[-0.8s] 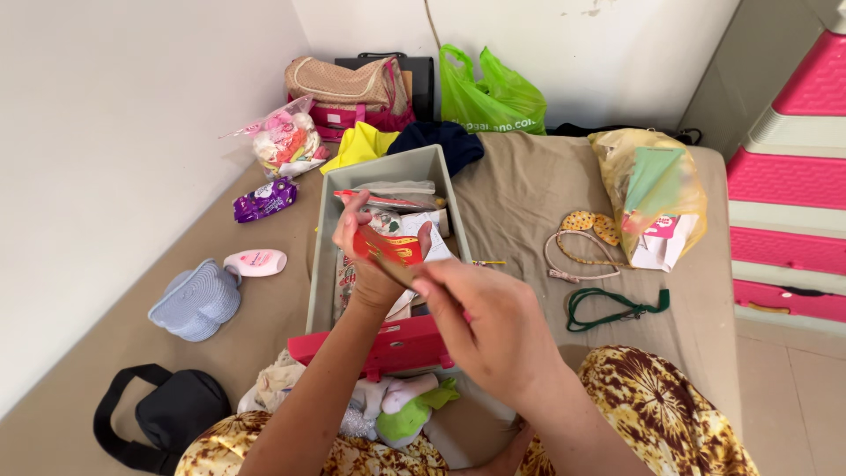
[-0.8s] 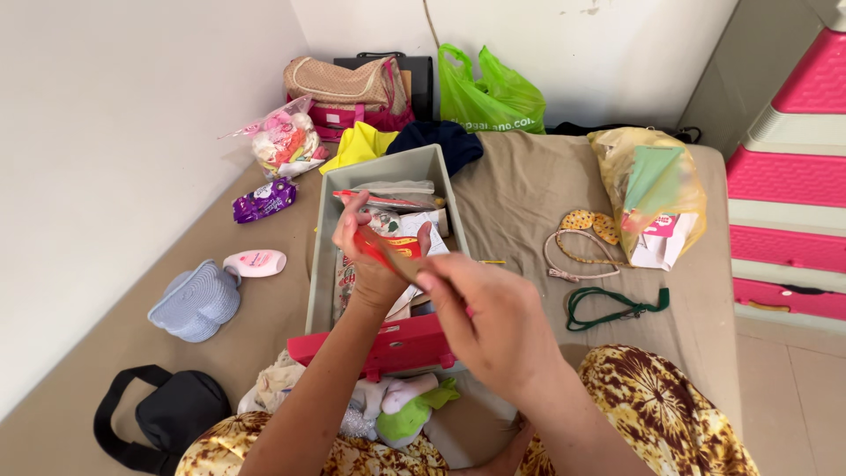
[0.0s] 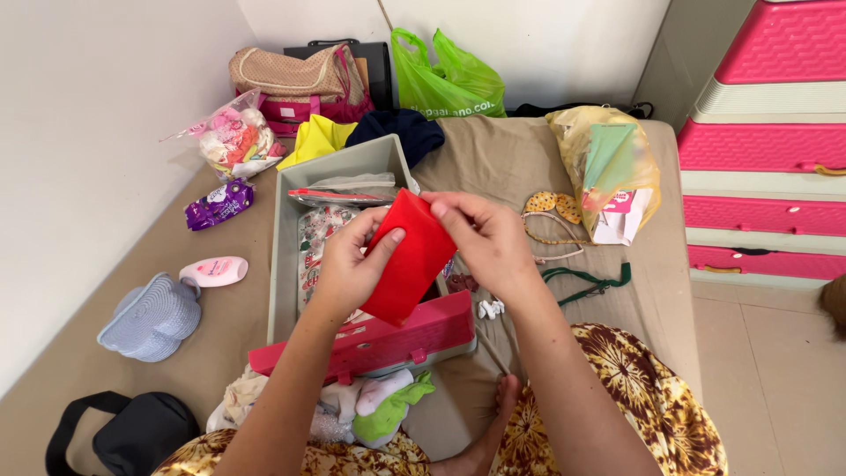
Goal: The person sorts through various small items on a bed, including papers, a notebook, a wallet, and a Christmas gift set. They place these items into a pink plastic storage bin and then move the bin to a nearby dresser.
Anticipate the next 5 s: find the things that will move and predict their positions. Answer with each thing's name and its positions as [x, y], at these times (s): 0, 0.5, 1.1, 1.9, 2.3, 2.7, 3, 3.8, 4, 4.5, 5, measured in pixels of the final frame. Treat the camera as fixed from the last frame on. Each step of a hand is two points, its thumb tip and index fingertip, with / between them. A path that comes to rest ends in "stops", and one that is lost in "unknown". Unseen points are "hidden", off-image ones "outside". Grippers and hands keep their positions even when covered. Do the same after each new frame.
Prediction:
red envelope with gold lettering: [408, 257] [387, 208] [397, 231] [397, 280] [400, 273] [388, 261] stops
yellow dotted bow headband: [553, 213] [553, 213] [553, 213] [553, 213] [553, 213] [549, 212] [527, 230] [521, 238] stops
thin pale pink headband: [551, 238] [551, 238] [551, 238] [551, 238] [551, 238] [530, 237] [518, 246] [516, 256] stops
left hand: [403, 232]/[402, 216] [355, 197]/[346, 176] [377, 227]/[375, 212] [416, 242]/[408, 204] [404, 225]/[387, 195] [457, 184]/[447, 163] [495, 214]/[473, 207] [461, 238]/[458, 230] [458, 235]/[457, 227] [467, 222]/[460, 210] [475, 196]/[459, 184]
right hand: [437, 211]/[424, 197] [420, 224]/[428, 219] [396, 288]/[416, 276] [414, 251]/[418, 233] [532, 211]/[539, 200] [527, 266]/[534, 250] [504, 266]/[508, 260] [503, 268]/[500, 257] [484, 315]/[485, 298] [609, 219]/[616, 224] [613, 228]/[633, 219]

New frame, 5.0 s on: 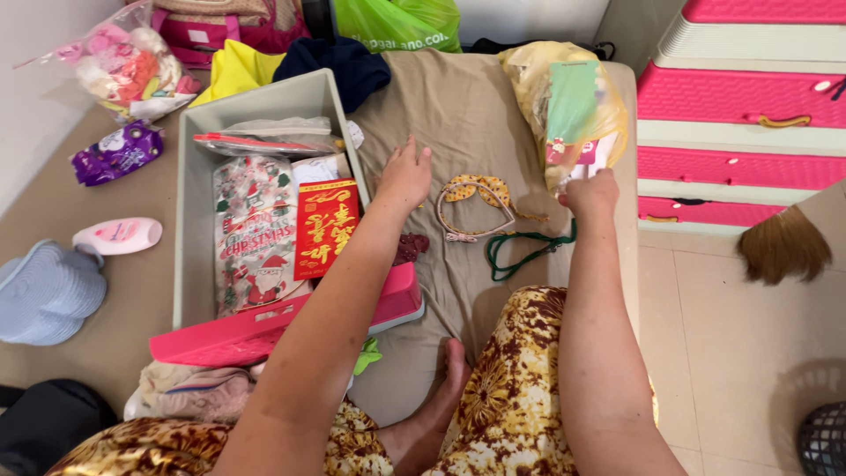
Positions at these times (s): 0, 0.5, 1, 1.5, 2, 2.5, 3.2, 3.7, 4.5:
grey plastic drawer with pink front: [271, 222] [271, 222] [285, 251] [283, 246] [325, 239] [813, 134] outside outside outside
left hand: [426, 151]/[409, 136] [445, 144]/[430, 117] [206, 238]/[174, 229] [209, 259]/[203, 254] [215, 223]/[216, 208] [615, 85]/[599, 81] outside outside outside
right hand: [573, 187]/[594, 177] [546, 198]/[563, 200] [358, 217]/[378, 205] [357, 230]/[360, 214] [455, 213]/[451, 181] outside outside outside outside

